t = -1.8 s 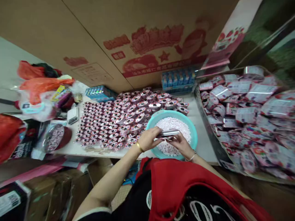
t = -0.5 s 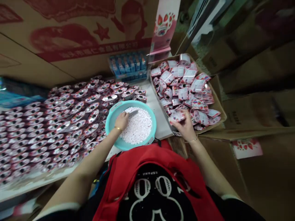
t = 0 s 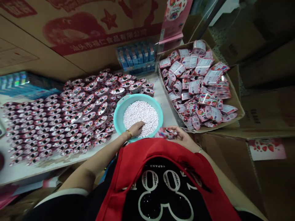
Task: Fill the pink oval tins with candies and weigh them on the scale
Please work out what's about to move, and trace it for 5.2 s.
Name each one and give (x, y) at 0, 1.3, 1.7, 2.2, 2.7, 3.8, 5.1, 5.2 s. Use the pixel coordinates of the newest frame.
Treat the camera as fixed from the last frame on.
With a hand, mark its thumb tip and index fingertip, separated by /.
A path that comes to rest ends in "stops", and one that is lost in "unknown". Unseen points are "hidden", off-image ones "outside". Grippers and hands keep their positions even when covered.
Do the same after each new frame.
metal scoop: (142, 125) (136, 123) (134, 118) (132, 113) (145, 122) (134, 117) (130, 121) (115, 114)
pink oval candy pack: (167, 133) (155, 107) (145, 117) (149, 116) (161, 110) (152, 115) (131, 125) (114, 118)
left hand: (141, 127)/(146, 126) (130, 124)/(132, 121) (129, 121)/(132, 120) (126, 117)/(128, 117) (143, 126)/(147, 124) (128, 119)/(131, 119) (123, 124)/(123, 117) (110, 120)/(110, 112)
right hand: (169, 139)/(167, 129) (151, 111)/(150, 110) (149, 121)/(144, 113) (150, 119)/(149, 114) (158, 114)/(162, 108) (152, 119)/(153, 112) (131, 126)/(129, 113) (130, 124)/(128, 110)

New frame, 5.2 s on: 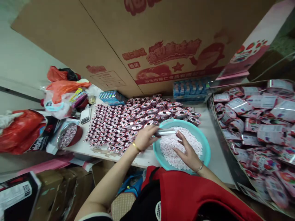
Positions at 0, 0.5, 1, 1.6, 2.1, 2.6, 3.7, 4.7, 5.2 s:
metal scoop: (165, 132) (125, 108) (163, 125) (180, 142) (183, 148) (184, 142) (183, 151) (193, 143) (180, 152)
pink oval candy pack: (163, 136) (123, 112) hidden hidden hidden hidden hidden hidden hidden
pink oval candy pack: hidden hidden outside (236, 158) (220, 158) (199, 142) (211, 145) (199, 146) (202, 145)
left hand: (160, 136)/(161, 129) (126, 113)/(123, 114) (157, 128)/(158, 125) (179, 145)/(183, 144) (178, 149)/(180, 146) (177, 144)/(180, 142) (179, 155)/(186, 154) (184, 145)/(188, 142) (176, 153)/(180, 151)
right hand: (175, 147)/(176, 133) (248, 140)/(254, 137) (264, 127)/(289, 126) (238, 161)/(241, 151) (226, 162)/(224, 149) (203, 141)/(204, 139) (223, 146)/(224, 149) (203, 146)/(205, 145) (210, 146)/(212, 145)

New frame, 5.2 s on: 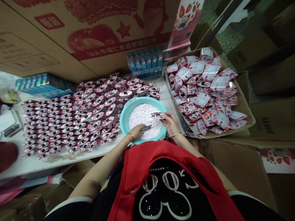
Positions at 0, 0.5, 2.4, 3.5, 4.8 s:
metal scoop: (146, 128) (145, 121) (147, 124) (152, 118) (146, 122)
pink oval candy pack: (159, 116) (152, 120) hidden hidden hidden
pink oval candy pack: hidden hidden (220, 111) (158, 121) (159, 117)
left hand: (142, 131)/(146, 128) (136, 125)/(139, 125) (147, 128)/(149, 127) (145, 121)/(146, 122) (138, 126)/(143, 122)
right hand: (164, 115)/(166, 114) (155, 118)/(158, 117) (224, 107)/(221, 103) (160, 124)/(156, 117) (161, 121)/(159, 114)

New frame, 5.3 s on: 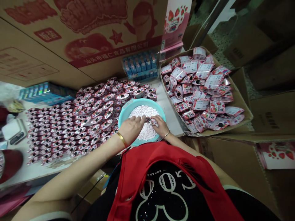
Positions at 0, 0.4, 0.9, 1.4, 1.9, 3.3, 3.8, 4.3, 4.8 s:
metal scoop: (147, 120) (148, 119) (150, 74) (144, 95) (140, 111) (147, 118) (145, 124) (146, 125) (145, 120)
pink oval candy pack: (152, 122) (147, 124) (146, 80) (144, 80) hidden hidden hidden hidden hidden
pink oval candy pack: hidden hidden hidden (175, 72) (171, 108) (154, 121) (161, 115) (159, 117) (152, 122)
left hand: (138, 122)/(144, 116) (144, 128)/(144, 118) (145, 82)/(145, 78) (144, 80)/(143, 78) (136, 114)/(138, 112) (140, 120)/(141, 121) (144, 127)/(148, 125) (141, 128)/(143, 124) (138, 122)/(140, 123)
right hand: (153, 124)/(150, 117) (150, 125)/(147, 122) (172, 98)/(176, 91) (168, 80)/(172, 73) (176, 108)/(178, 102) (157, 124)/(154, 117) (160, 118)/(163, 113) (161, 120)/(161, 115) (154, 124)/(151, 118)

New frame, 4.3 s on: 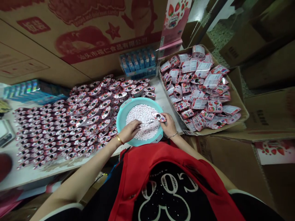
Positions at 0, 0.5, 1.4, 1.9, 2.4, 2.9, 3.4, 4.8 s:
metal scoop: (146, 125) (145, 120) (149, 67) (149, 75) (149, 70) (170, 80) (177, 71) (149, 125)
pink oval candy pack: (159, 117) (152, 122) (150, 73) (150, 81) hidden hidden hidden hidden
pink oval candy pack: hidden hidden hidden (179, 86) (182, 93) (176, 124) (181, 113) (171, 118)
shallow cardboard box of pink packs: (201, 91) (201, 91) (201, 91) (201, 91) (201, 91) (201, 91) (212, 80) (208, 82)
left hand: (140, 128)/(143, 124) (138, 122)/(139, 123) (149, 77)/(147, 73) (149, 83)/(147, 79) (151, 77)/(148, 77) (170, 88)/(169, 89) (178, 80)/(175, 81) (142, 129)/(145, 125)
right hand: (161, 120)/(160, 115) (154, 124)/(151, 118) (173, 96)/(176, 90) (172, 90)/(173, 83) (185, 97)/(191, 89) (178, 124)/(179, 116) (183, 115)/(182, 109) (169, 122)/(173, 116)

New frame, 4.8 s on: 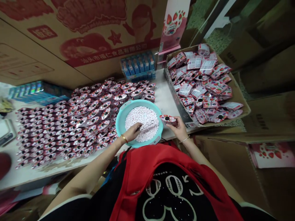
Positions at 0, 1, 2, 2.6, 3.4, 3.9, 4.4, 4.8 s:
metal scoop: (147, 127) (137, 115) (143, 123) (139, 118) (134, 122) (139, 116) (144, 129) (140, 125)
pink oval candy pack: (169, 120) (157, 119) (153, 121) (152, 121) (158, 92) stops
pink oval candy pack: hidden hidden hidden hidden hidden (184, 86) (172, 103) (160, 119)
left hand: (141, 131)/(143, 127) (133, 119)/(136, 117) (135, 127)/(140, 125) (131, 123)/(135, 119) (132, 126)/(132, 124) (132, 121)/(136, 118) (142, 134)/(146, 131) (134, 130)/(137, 126)
right hand: (167, 124)/(171, 119) (159, 123)/(160, 118) (156, 124)/(153, 119) (153, 124)/(153, 120) (159, 93)/(159, 91) (178, 89)/(179, 81) unknown

